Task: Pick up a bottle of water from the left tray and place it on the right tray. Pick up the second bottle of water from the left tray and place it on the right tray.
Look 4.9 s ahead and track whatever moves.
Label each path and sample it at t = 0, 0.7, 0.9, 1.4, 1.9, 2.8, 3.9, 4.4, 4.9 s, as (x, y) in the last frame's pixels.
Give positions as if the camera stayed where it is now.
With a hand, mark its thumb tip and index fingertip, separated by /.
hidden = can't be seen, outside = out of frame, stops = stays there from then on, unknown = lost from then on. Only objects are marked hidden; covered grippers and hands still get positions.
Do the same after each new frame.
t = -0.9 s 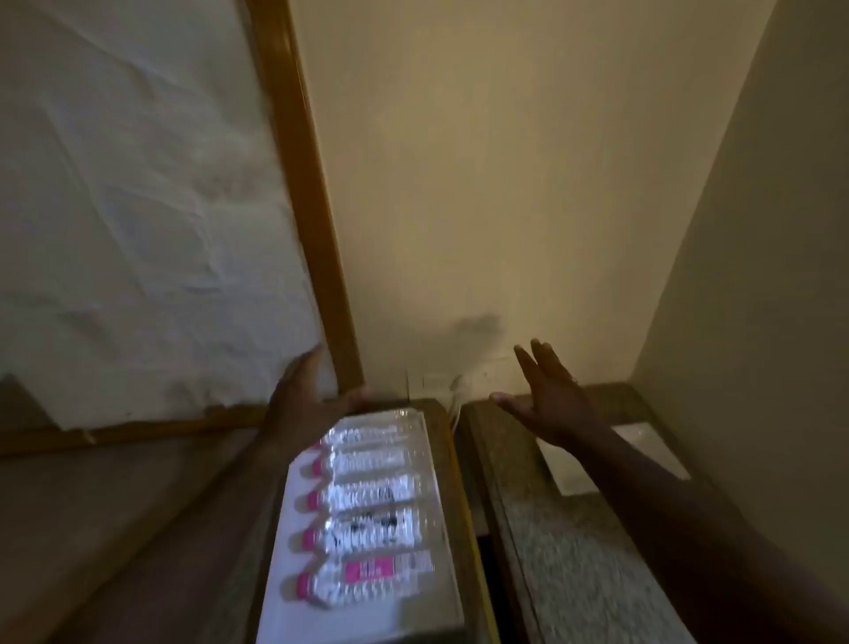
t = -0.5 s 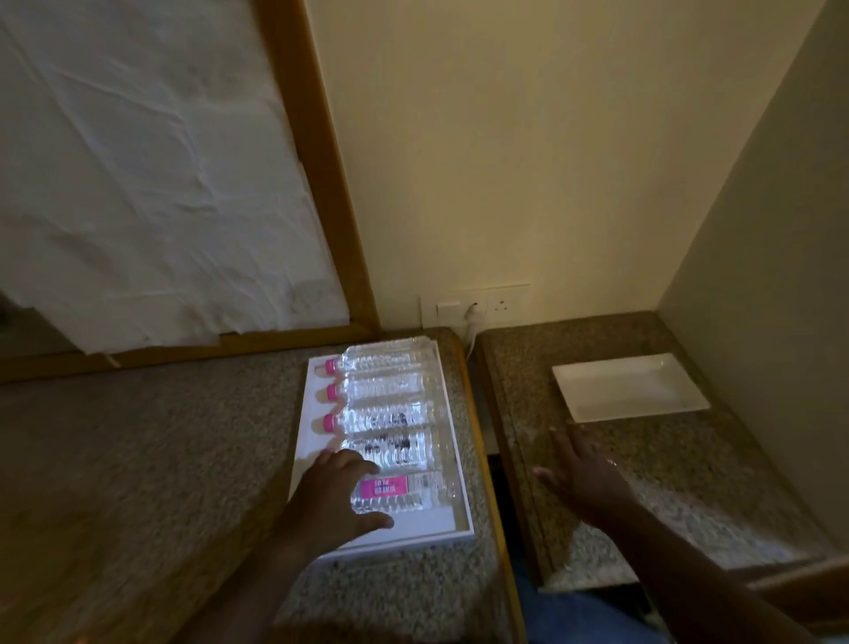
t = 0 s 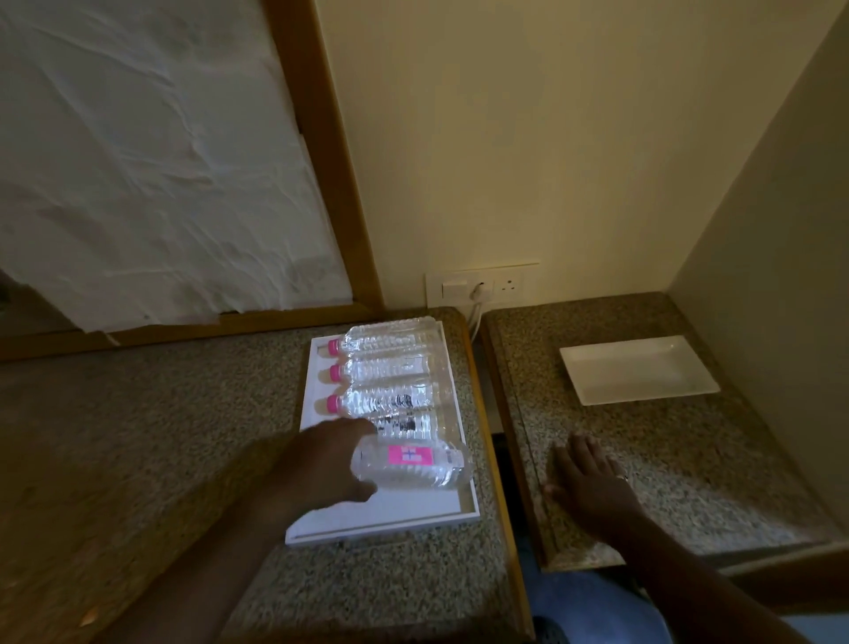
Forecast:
clear water bottle with pink cap: (402, 462) (456, 436) (485, 397) (688, 317) (705, 330) stops
clear water bottle with pink cap: (398, 426) (398, 426) (398, 426) (398, 426) (398, 426) (398, 426) (419, 417) (505, 361) (662, 334)
left hand: (379, 489)/(379, 432) (485, 455)/(453, 411) (506, 413)/(479, 371) (716, 328)/(679, 296) (732, 349)/(692, 308) (402, 466)/(382, 411) (437, 435)/(415, 383) (531, 378)/(503, 329) (688, 353)/(660, 310)
right hand: (545, 482)/(559, 438) (560, 479)/(572, 448) (610, 470)/(619, 440) (664, 457)/(677, 416) (661, 459)/(678, 420) (565, 472)/(574, 446) (563, 474)/(575, 443) (615, 464)/(628, 442) (662, 457)/(676, 426)

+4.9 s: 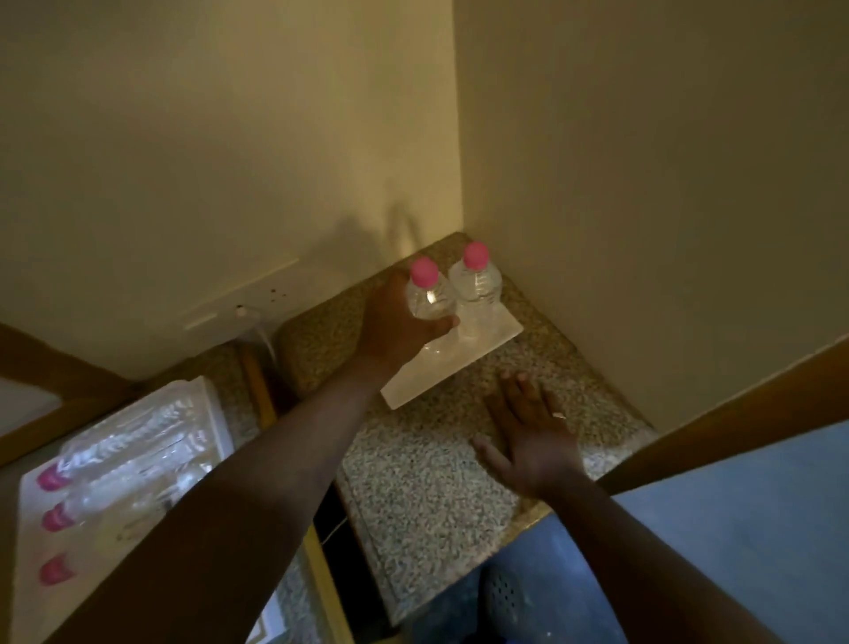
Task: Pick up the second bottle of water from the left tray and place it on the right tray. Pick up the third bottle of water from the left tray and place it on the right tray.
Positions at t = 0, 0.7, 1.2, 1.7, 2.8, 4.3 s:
clear water bottle with pink cap: (122, 528) (122, 528) (122, 528) (151, 560) (122, 563) (382, 324)
left hand: (459, 320)/(421, 277) (433, 344)/(377, 293) (220, 510)/(180, 479) (149, 602)/(130, 539) (155, 578)/(119, 513) (410, 339)/(378, 293)
right hand: (479, 436)/(490, 389) (476, 437)/(490, 389) (385, 510)/(403, 466) (368, 519)/(393, 468) (369, 518)/(393, 465) (436, 461)/(459, 413)

